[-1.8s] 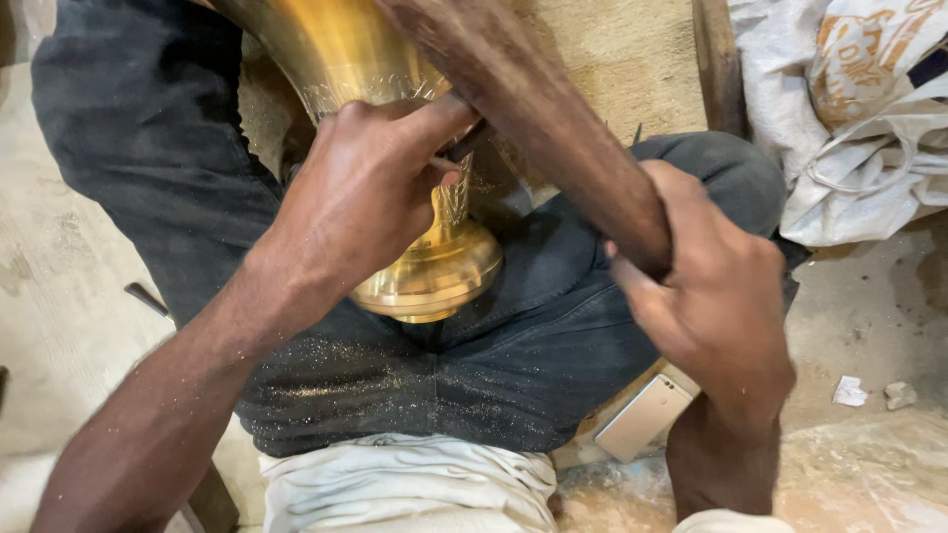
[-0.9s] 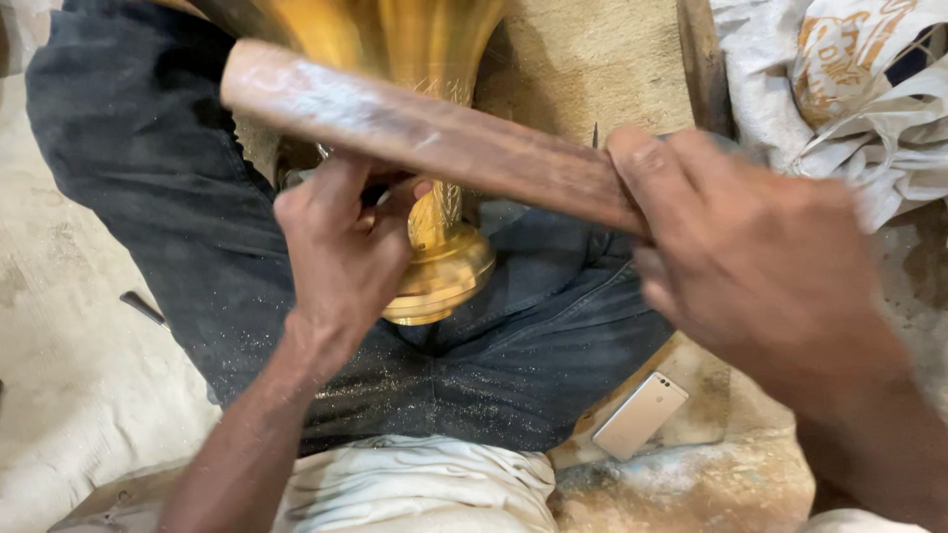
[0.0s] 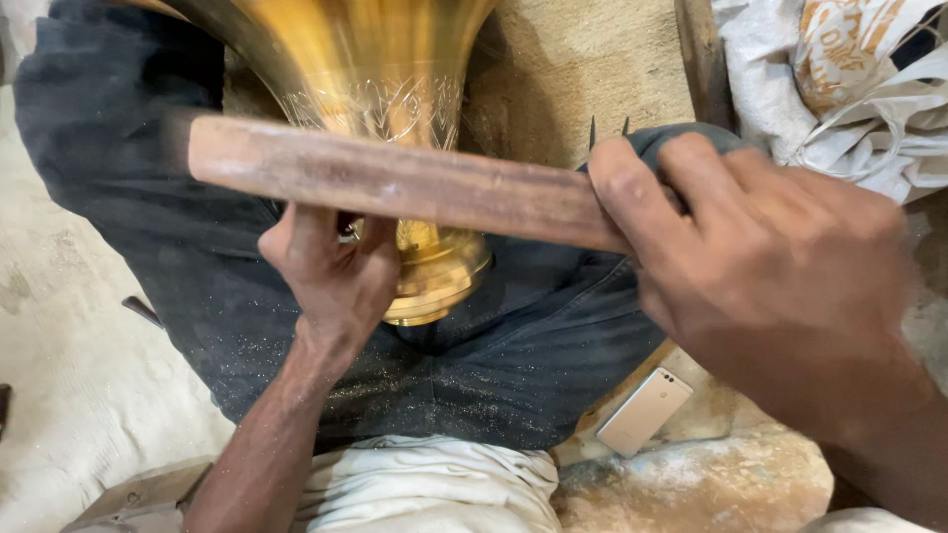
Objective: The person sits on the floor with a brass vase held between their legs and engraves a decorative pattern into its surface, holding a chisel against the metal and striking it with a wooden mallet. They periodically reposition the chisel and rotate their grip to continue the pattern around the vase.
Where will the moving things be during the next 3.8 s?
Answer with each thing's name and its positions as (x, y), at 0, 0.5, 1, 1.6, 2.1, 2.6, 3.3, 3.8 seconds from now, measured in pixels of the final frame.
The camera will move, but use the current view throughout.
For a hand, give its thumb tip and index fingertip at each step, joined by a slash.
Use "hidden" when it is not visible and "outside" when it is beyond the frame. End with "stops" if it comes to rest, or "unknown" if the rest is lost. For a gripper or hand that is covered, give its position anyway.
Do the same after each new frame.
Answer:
wooden mallet stick: (422, 185) (532, 154) (578, 226) (670, 172) (421, 171) (570, 154) (527, 170) (549, 161)
dark metal engraving chisel: (348, 225) (420, 187) (469, 240) (369, 192) (362, 225) (434, 186) (436, 181) (452, 198)
brass vase: (373, 96) (373, 96) (355, 154) (370, 102) stops
left hand: (379, 184)/(375, 165) (421, 208)/(424, 159) (426, 245)/(488, 219) (398, 201)/(384, 155) (404, 213)/(382, 185) (421, 216)/(438, 161) (428, 206)/(450, 141) (431, 219)/(464, 166)
right hand: (620, 214)/(601, 140) (598, 291)/(651, 216) (518, 350)/(562, 312) (552, 309)/(611, 276) (599, 250)/(593, 183) (587, 290)/(616, 214) (586, 294)/(628, 220) (594, 310)/(645, 235)

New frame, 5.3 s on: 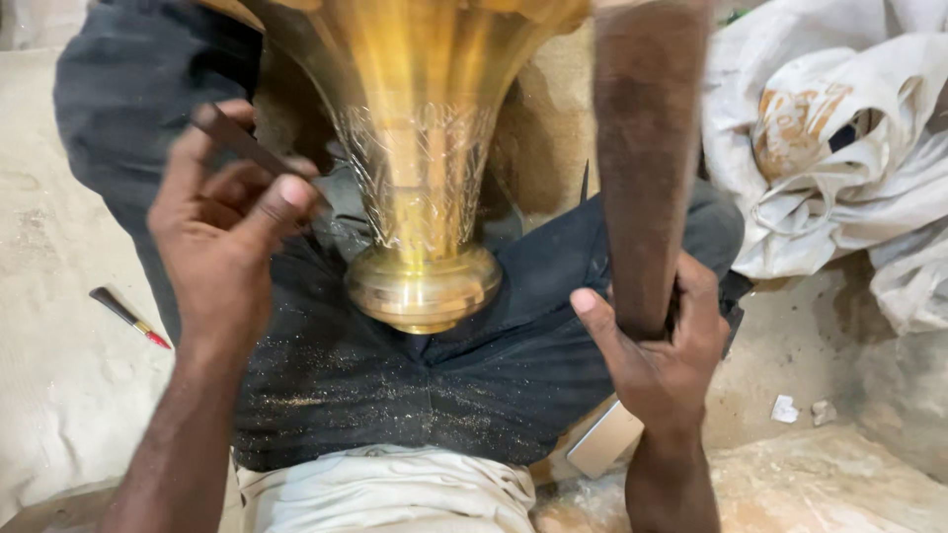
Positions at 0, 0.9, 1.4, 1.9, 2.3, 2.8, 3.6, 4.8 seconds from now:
wooden mallet stick: (647, 148) outside (501, 20) (457, 81) (479, 118) (481, 106) (511, 144) (536, 247)
dark metal engraving chisel: (255, 151) (306, 199) (420, 183) (434, 192) (429, 186) (422, 176) (426, 200) hidden
left hand: (301, 178)/(245, 114) (337, 187)/(287, 141) (445, 210)/(443, 149) (449, 207)/(438, 161) (436, 204)/(428, 158) (436, 203)/(422, 172) (435, 216)/(427, 174) (443, 286)/(466, 269)
right hand: (582, 298)/(646, 262) (623, 23)/outside (571, 156)/(628, 71) (625, 140)/(612, 85) (667, 113)/(653, 66) (654, 146)/(611, 69) (699, 158)/(685, 124) (675, 253)/(652, 209)

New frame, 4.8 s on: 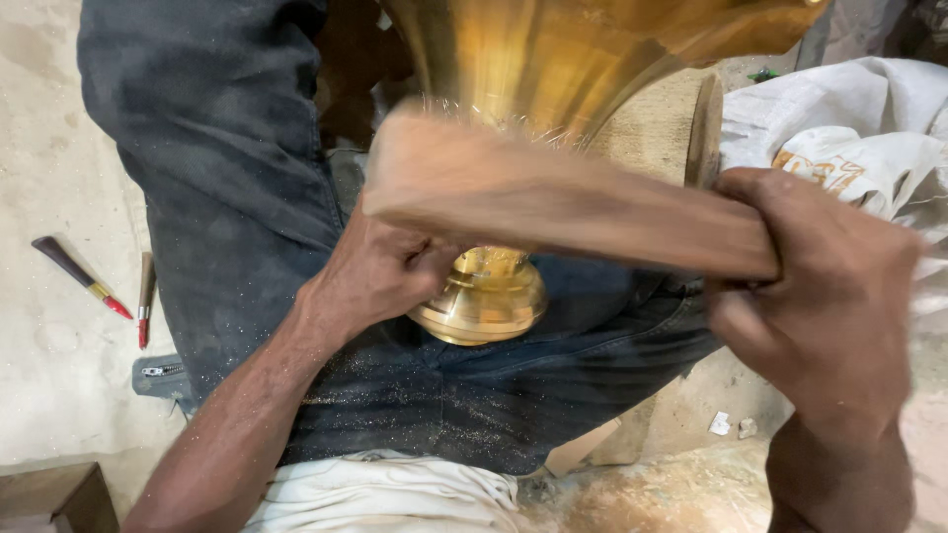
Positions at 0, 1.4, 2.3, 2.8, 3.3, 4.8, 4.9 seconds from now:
wooden mallet stick: (575, 207) (731, 51) (544, 42) (449, 49) (519, 58) (499, 124) (545, 86)
dark metal engraving chisel: hidden (463, 176) (439, 149) (428, 150) (433, 157) (410, 163) (414, 151)
left hand: (457, 236)/(490, 220) (464, 210)/(472, 158) (451, 180)/(450, 121) (441, 190)/(424, 162) (443, 194)/(449, 142) (408, 184)/(415, 136) (418, 184)/(417, 141)
right hand: (713, 232)/(705, 186) (662, 177)/(704, 115) (704, 163)/(720, 87) (655, 170)/(664, 107) (699, 157)/(721, 113) (676, 187)/(664, 153) (649, 203)/(658, 150)

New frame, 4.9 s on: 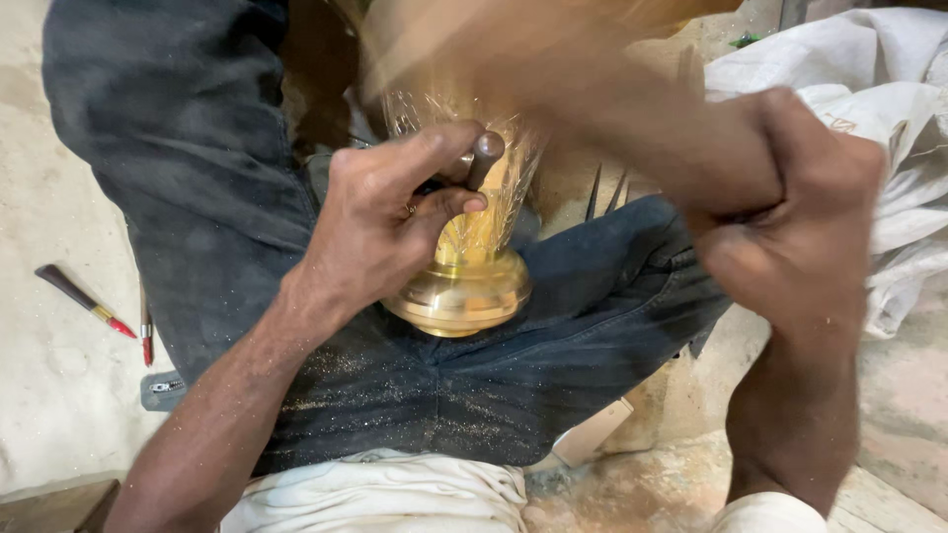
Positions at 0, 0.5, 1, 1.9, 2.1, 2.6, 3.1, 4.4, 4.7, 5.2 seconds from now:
wooden mallet stick: (592, 101) (711, 72) (578, 95) (713, 64) (654, 78) (672, 91) (684, 96) (505, 134) (481, 140) (474, 141)
dark metal engraving chisel: (478, 167) (476, 160) (475, 152) (471, 146) (468, 150) (465, 163) (468, 166) (465, 194) (448, 199) (431, 205)
left hand: (482, 196)/(482, 159) (473, 187)/(481, 137) (475, 183)/(482, 125) (471, 175)/(472, 131) (466, 182)/(468, 135) (470, 192)/(469, 136) (468, 189)/(474, 147) (474, 211)/(471, 169) (461, 210)/(450, 188) (463, 203)/(452, 164)
right hand: (694, 195)/(700, 149) (679, 181)/(698, 158) (715, 208)/(724, 166) (668, 175)/(698, 119) (676, 178)/(705, 133) (664, 189)/(710, 152) (668, 193)/(695, 159) (671, 159)/(683, 125) (693, 146)/(685, 118) (681, 198)/(681, 140)

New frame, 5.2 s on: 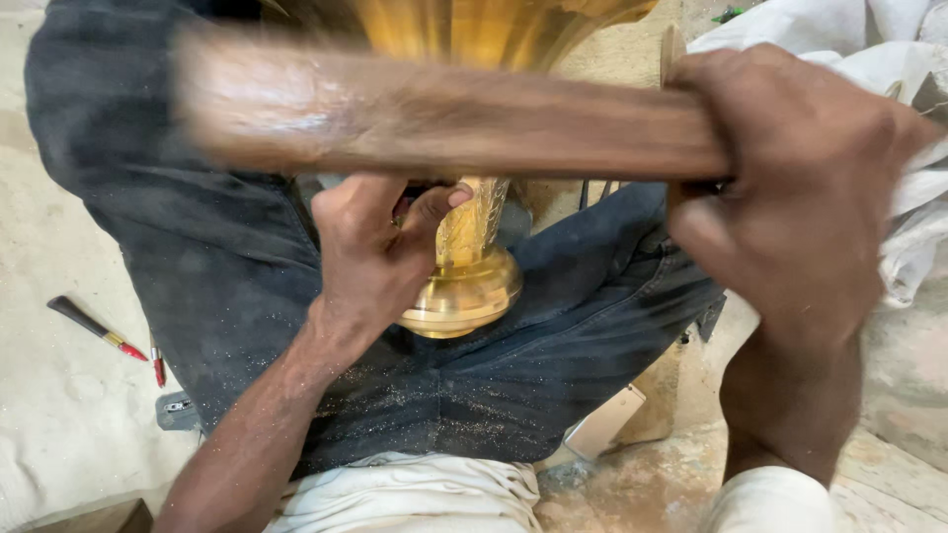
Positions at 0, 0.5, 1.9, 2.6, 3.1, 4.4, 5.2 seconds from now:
wooden mallet stick: (467, 118) (487, 71) (691, 60) (470, 78) (491, 54) (784, 19) (786, 24)
dark metal engraving chisel: (430, 187) (447, 166) (457, 168) (455, 162) (452, 148) (447, 124) (450, 121)
left hand: (462, 183)/(447, 143) (461, 186)/(451, 153) (458, 184)/(469, 141) (462, 186)/(459, 147) (446, 175)/(462, 107) (405, 144)/(464, 69) (418, 149)/(465, 79)
right hand: (678, 156)/(672, 96) (663, 165)/(665, 114) (659, 171)/(674, 128) (586, 182)/(634, 108) (640, 148)/(640, 86) (611, 106)/(645, 61) (623, 117)/(655, 94)

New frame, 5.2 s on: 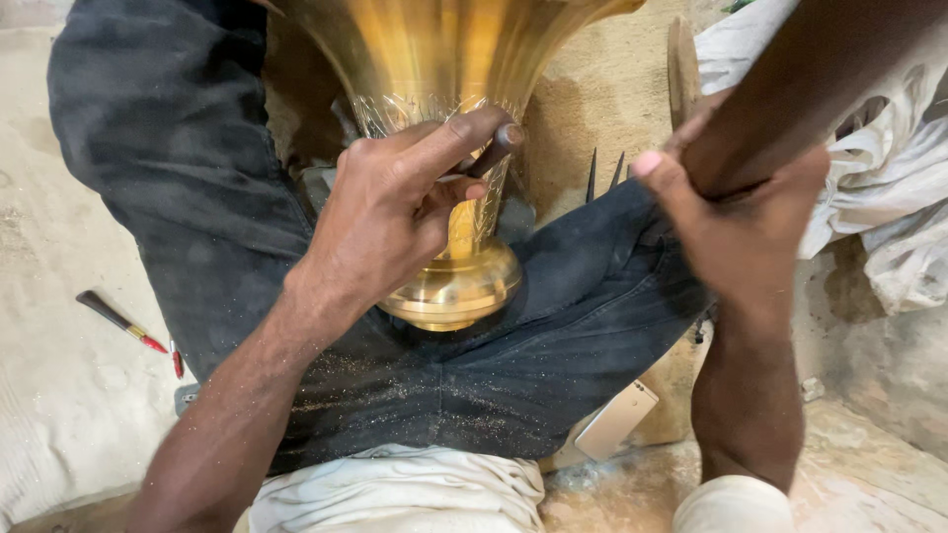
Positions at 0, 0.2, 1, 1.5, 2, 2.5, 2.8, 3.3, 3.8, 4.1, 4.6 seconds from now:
wooden mallet stick: (807, 77) (559, 102) (479, 118) (498, 120) (510, 120) (512, 118) (531, 105) (776, 73) (562, 79) (519, 155) (516, 163)
dark metal engraving chisel: (489, 157) (474, 156) (451, 185) (457, 181) (463, 180) (469, 176) (474, 173) (468, 179) (475, 184) (477, 201) (476, 214)
left hand: (457, 181)/(505, 122) (463, 163)/(489, 119) (448, 196)/(450, 151) (457, 193)/(454, 137) (461, 193)/(464, 140) (468, 190)/(472, 150) (469, 190)/(471, 154) (470, 196)/(469, 152) (479, 204)/(475, 158) (481, 212)/(470, 178) (482, 228)/(477, 187)
right hand: (651, 155)/(682, 135) (666, 184)/(678, 140) (677, 140)/(676, 95) (668, 173)/(668, 113) (669, 173)/(669, 104) (694, 178)/(688, 128) (668, 163)/(675, 128) (652, 161)/(669, 135) (677, 202)/(685, 139) (696, 178)/(692, 163) (689, 193)/(683, 179)

